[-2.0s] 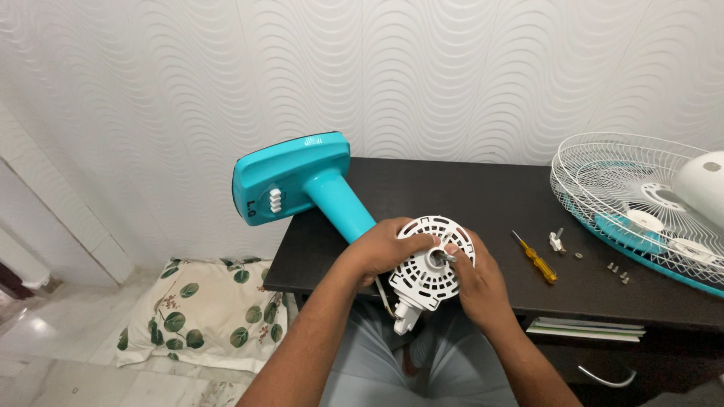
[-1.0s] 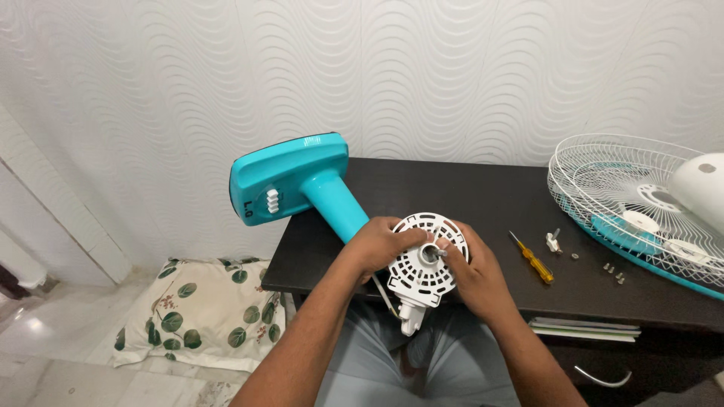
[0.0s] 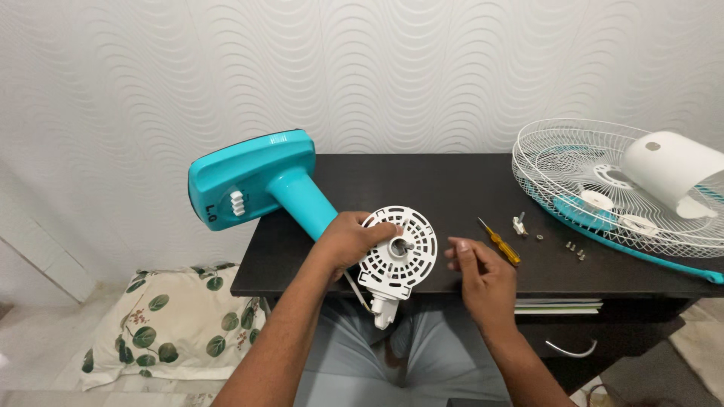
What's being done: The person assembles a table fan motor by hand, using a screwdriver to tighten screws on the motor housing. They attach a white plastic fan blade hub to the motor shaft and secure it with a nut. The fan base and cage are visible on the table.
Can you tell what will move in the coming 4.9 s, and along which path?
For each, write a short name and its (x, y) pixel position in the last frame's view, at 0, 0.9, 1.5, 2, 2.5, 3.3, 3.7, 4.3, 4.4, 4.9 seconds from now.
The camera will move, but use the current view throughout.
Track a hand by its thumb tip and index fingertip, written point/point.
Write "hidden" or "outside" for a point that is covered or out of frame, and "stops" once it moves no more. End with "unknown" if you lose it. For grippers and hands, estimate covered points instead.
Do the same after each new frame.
small metal screw: (581, 258) (581, 258) (582, 253) hidden hidden (399, 229) (396, 230) stops
right hand: (462, 244)/(453, 239) (579, 260)/(594, 258) (581, 257)/(591, 264) (599, 256)/(607, 265) (465, 239)/(465, 231) (414, 232)/(414, 218) (412, 233)/(413, 219) (414, 243)/(409, 223) (413, 242)/(410, 224) (416, 240)/(415, 228)

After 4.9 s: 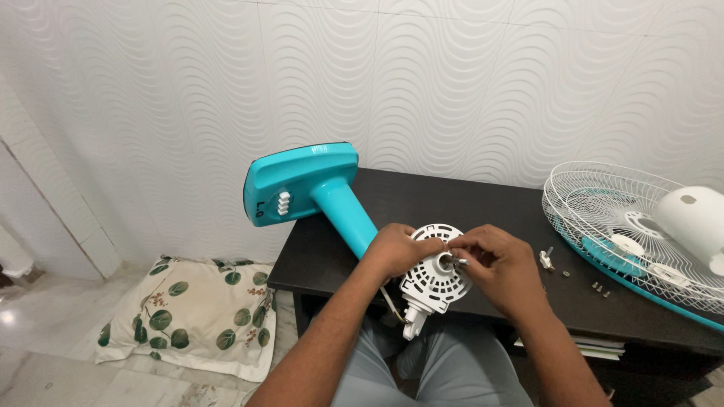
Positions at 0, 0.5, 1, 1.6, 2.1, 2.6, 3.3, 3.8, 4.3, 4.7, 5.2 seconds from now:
right hand: (454, 256)/(454, 244) (451, 255)/(456, 243) (451, 257)/(452, 242) (466, 255)/(445, 241) (455, 255)/(447, 240) (454, 253)/(449, 237) (452, 257)/(448, 237) (477, 256)/(475, 239) (442, 285)/(468, 251) stops

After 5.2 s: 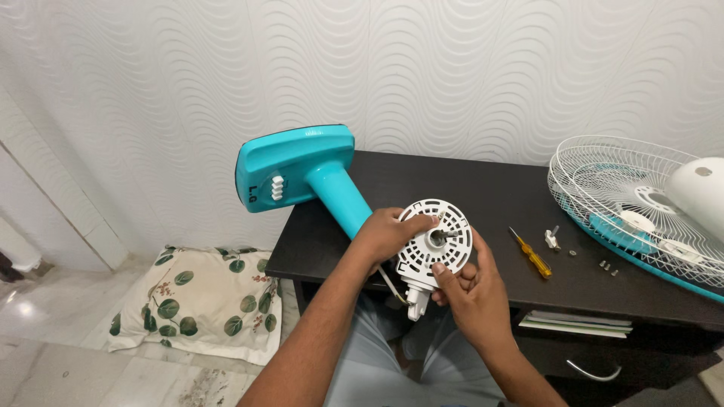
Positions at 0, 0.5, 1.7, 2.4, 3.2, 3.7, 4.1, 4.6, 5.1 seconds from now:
left hand: (433, 221)/(427, 232) (435, 218)/(429, 235) (433, 213)/(424, 231) (426, 215)/(422, 232) (421, 213)/(420, 231) (420, 210)/(418, 229) (421, 211)/(419, 229) (419, 204)/(419, 229) (423, 204)/(423, 226)
right hand: (438, 266)/(464, 232) (448, 259)/(465, 234) (438, 262)/(470, 221) (421, 265)/(437, 221) (417, 267)/(441, 225) (435, 258)/(428, 222) (439, 240)/(423, 227) (435, 237)/(423, 224) (458, 243)/(462, 230)

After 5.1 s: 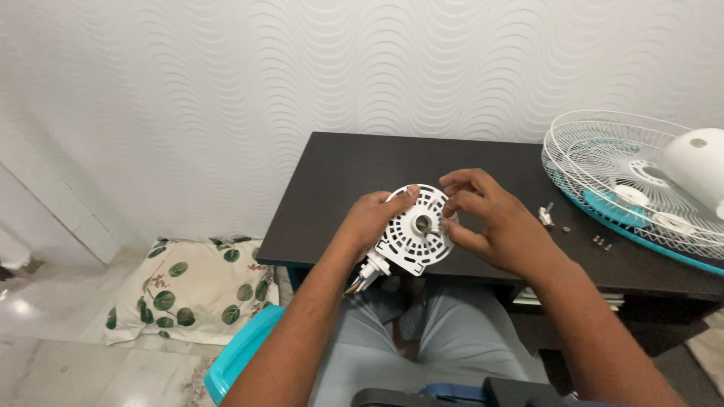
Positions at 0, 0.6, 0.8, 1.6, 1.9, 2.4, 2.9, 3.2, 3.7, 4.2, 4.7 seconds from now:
fan motor with white slotted cover: (417, 227) (420, 228) (421, 228) (420, 232) (417, 228) (418, 225) (418, 219) (416, 224) (425, 221) (453, 220) (477, 213)
teal fan base: (240, 354) (240, 354) (240, 354) (240, 354) (240, 354) (240, 354) (240, 354) (262, 366) (262, 360) (159, 304) (298, 161)
left hand: (415, 191)/(415, 214) (415, 191)/(414, 210) (417, 190)/(415, 211) (416, 196)/(411, 211) (415, 193)/(412, 217) (405, 195)/(377, 194) (203, 370)/(190, 395) (256, 390)/(265, 388) (219, 369)/(250, 353) (134, 319)/(100, 318) (290, 173)/(252, 143)
right hand: (450, 228)/(454, 215) (586, 251)/(594, 248) (573, 244)/(581, 242) (440, 218)/(421, 216) (432, 212)/(409, 212) (436, 205)/(417, 200) (436, 208)/(414, 205) (432, 207)/(411, 204) (443, 202)/(421, 200) (475, 206)/(451, 200) (498, 204)/(482, 203)

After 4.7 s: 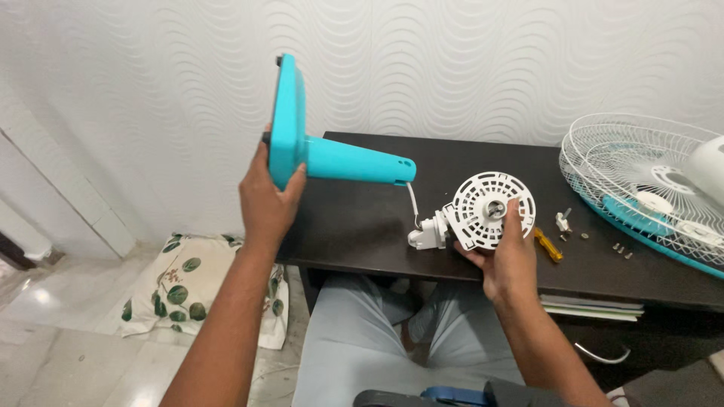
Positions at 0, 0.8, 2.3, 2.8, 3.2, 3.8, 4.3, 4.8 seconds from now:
fan motor with white slotted cover: (492, 210) (475, 216) (472, 214) (469, 212) (469, 212) (477, 209) (473, 214) (471, 215)
teal fan base: (310, 153) (336, 150) stops
left hand: (301, 166)/(264, 135) (435, 221)/(418, 163) (449, 216)/(440, 206) (444, 236)/(444, 203) (443, 247)/(444, 206) (442, 240)/(445, 206) (452, 227)/(442, 208) (454, 229)/(439, 212)
right hand: (515, 202)/(497, 200) (494, 209)/(501, 209) (493, 226)/(500, 230) (485, 228)/(487, 254) (490, 229)/(484, 248) (499, 227)/(490, 241) (496, 229)/(488, 247) (492, 231)/(486, 251)

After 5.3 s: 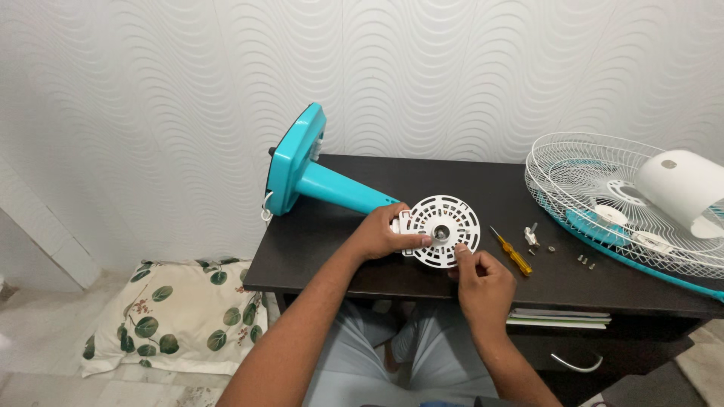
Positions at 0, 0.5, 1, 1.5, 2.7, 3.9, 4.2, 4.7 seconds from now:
small metal screw: (592, 267) (592, 267) (592, 267) (592, 267) (592, 267) (466, 238) (461, 235) (461, 234)
right hand: (460, 249)/(455, 270) (460, 249)/(455, 270) (459, 249)/(450, 264) (458, 251)/(449, 265) (604, 273)/(612, 269) (465, 245)/(471, 232) stops

